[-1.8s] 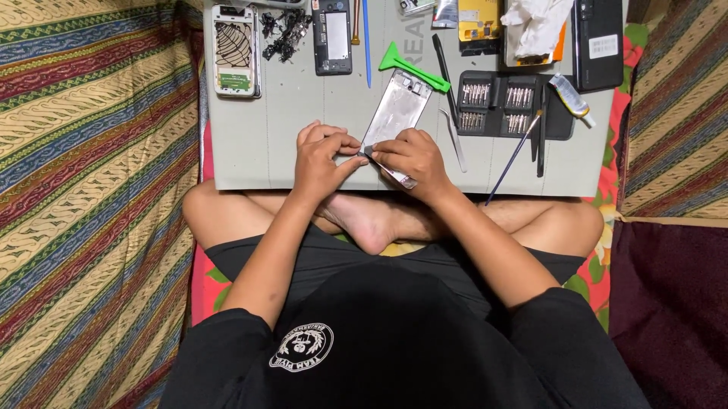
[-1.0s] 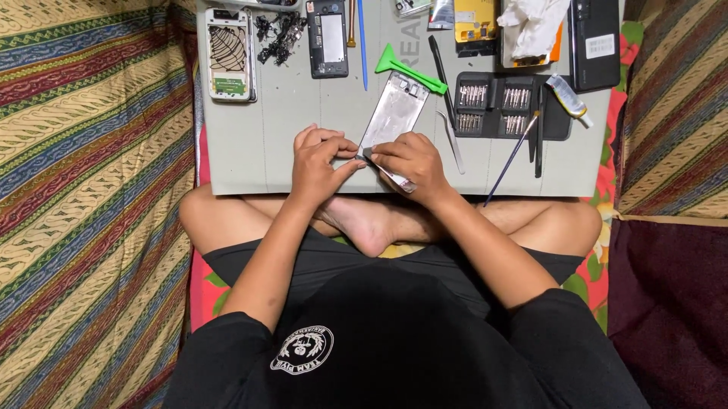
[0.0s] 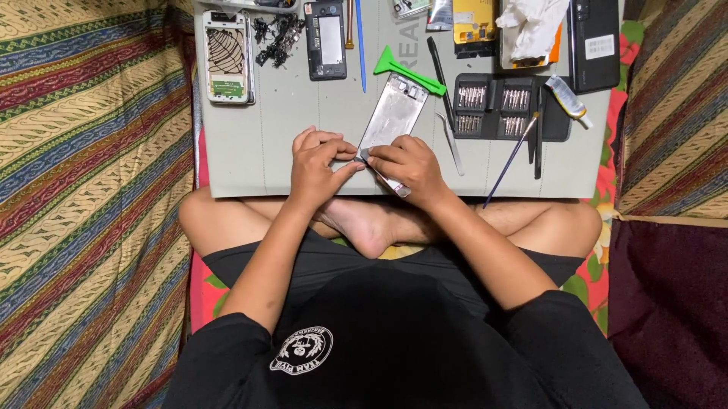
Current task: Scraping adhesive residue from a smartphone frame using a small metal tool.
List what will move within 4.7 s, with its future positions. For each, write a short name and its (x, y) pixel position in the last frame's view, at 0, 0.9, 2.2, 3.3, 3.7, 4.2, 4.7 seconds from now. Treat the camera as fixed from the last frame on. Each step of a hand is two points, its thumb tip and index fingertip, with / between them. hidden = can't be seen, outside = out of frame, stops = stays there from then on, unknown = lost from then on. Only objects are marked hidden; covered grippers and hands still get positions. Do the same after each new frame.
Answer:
small flat metal scraper: (386, 176) (385, 177) (384, 178) (385, 175) (399, 159) (402, 152) (400, 147)
left hand: (363, 164)/(353, 152) (362, 164)/(354, 152) (361, 164)/(353, 152) (360, 162)/(354, 154) (361, 160)/(358, 150) (365, 147)/(361, 147) (359, 145)/(357, 150)
right hand: (371, 165)/(372, 164) (373, 163)/(371, 163) (373, 165)/(369, 163) (372, 162)/(372, 165) (383, 148)/(381, 149) (385, 145)/(384, 144) (386, 142)/(385, 139)

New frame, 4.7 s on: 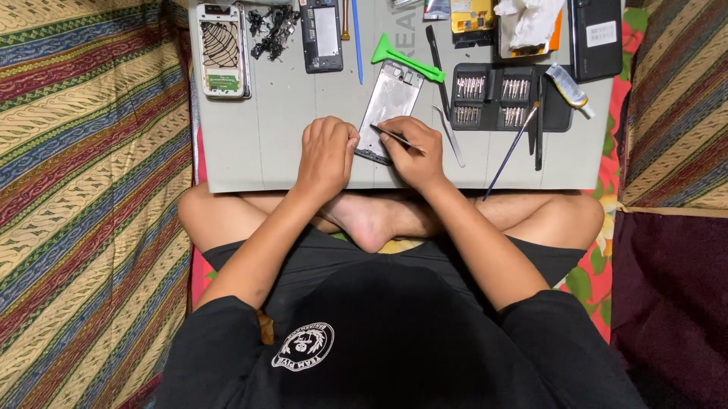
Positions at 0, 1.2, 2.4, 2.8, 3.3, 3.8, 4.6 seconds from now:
small flat metal scraper: (398, 139) (397, 134) (395, 143) (390, 153) stops
left hand: (356, 137)/(354, 142) (293, 61)/(290, 53) (364, 154)/(359, 129) stops
right hand: (384, 134)/(382, 130) (387, 136)/(387, 123) (383, 135)/(375, 134) (378, 138)/(370, 141) (376, 140)/(371, 142) (378, 140)/(372, 142) (371, 140)/(366, 143)

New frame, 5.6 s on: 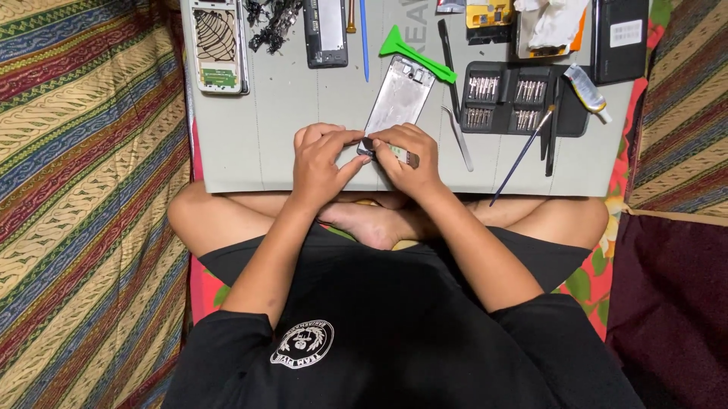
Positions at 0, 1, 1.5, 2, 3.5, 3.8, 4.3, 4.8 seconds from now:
silver smartphone frame: (396, 109) (396, 109) (402, 116) (390, 130) (393, 133) stops
small flat metal scraper: (394, 152) (396, 149) (393, 158) (417, 131) (381, 131) (373, 131) stops
left hand: (370, 157)/(363, 135) (371, 156)/(362, 132) (354, 142)/(356, 128) (344, 133)/(343, 119) (379, 156)/(342, 104) (373, 150)/(343, 107) (370, 148)/(347, 111) (375, 152)/(348, 117)
right hand: (376, 138)/(369, 141) (376, 137)/(373, 136) (374, 142)/(374, 139) (404, 126)/(402, 110) (381, 133)/(380, 119) (371, 128)/(374, 123) (370, 126)/(373, 121) (375, 130)/(379, 120)

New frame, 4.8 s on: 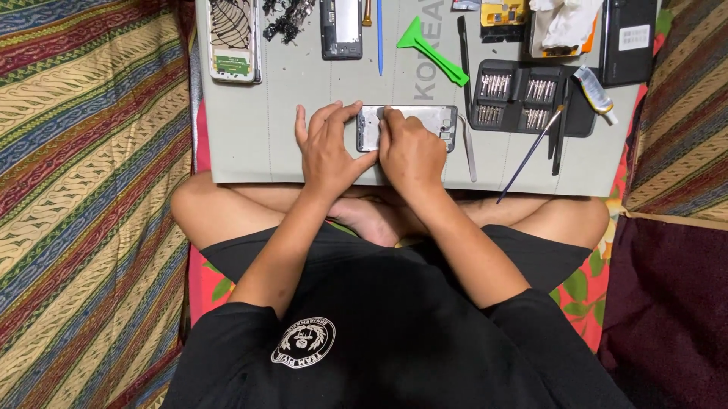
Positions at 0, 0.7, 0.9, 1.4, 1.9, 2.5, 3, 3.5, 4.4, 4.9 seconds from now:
left hand: (382, 146)/(357, 110) (382, 143)/(359, 121) (380, 142)/(359, 123) (382, 142)/(358, 126) (382, 142)/(357, 128) stops

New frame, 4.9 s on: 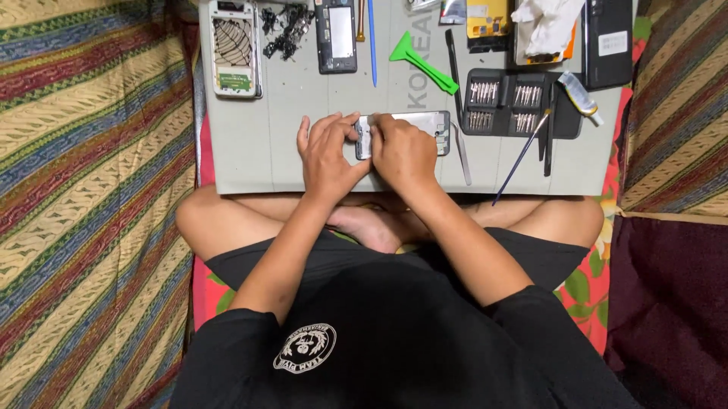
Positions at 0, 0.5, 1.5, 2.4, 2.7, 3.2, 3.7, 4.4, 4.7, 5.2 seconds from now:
small flat metal scraper: (375, 127) (375, 128) (406, 137) (381, 138) stops
left hand: (379, 152)/(354, 142) (376, 158)/(355, 143) (380, 163)/(359, 126) (378, 165)/(360, 138) (377, 164)/(360, 140) stops
right hand: (375, 130)/(378, 122) (377, 131)/(378, 122) (406, 137)/(398, 129) (381, 138)/(381, 132) (380, 140)/(381, 135) (380, 136)/(382, 131) (382, 139)/(383, 133) (376, 139)/(381, 137) stops

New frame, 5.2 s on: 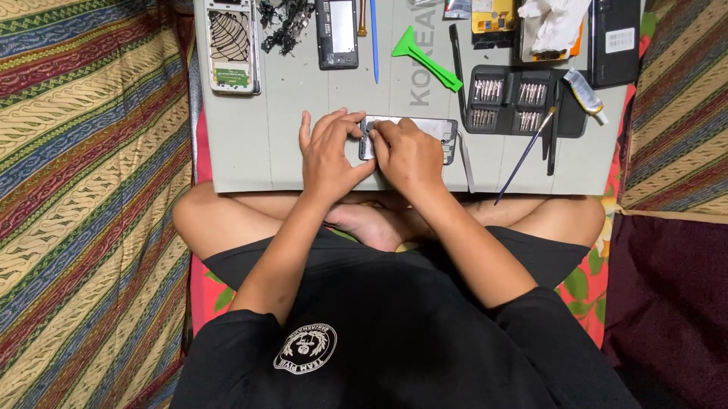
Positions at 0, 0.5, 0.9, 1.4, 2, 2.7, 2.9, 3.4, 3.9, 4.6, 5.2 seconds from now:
small flat metal scraper: (377, 132) (377, 134) (376, 131) (377, 131) (384, 130) (384, 129) (380, 127) (386, 130) (380, 127) (379, 127) (409, 124)
right hand: (375, 133)/(378, 128) (377, 136)/(379, 132) (377, 133)/(378, 128) (377, 132)/(379, 126) (384, 131)/(386, 125) (382, 131)/(386, 123) (380, 128)/(382, 122) (386, 130)/(389, 122) (382, 128)/(382, 121) (382, 125)/(383, 123) (404, 127)/(409, 113)

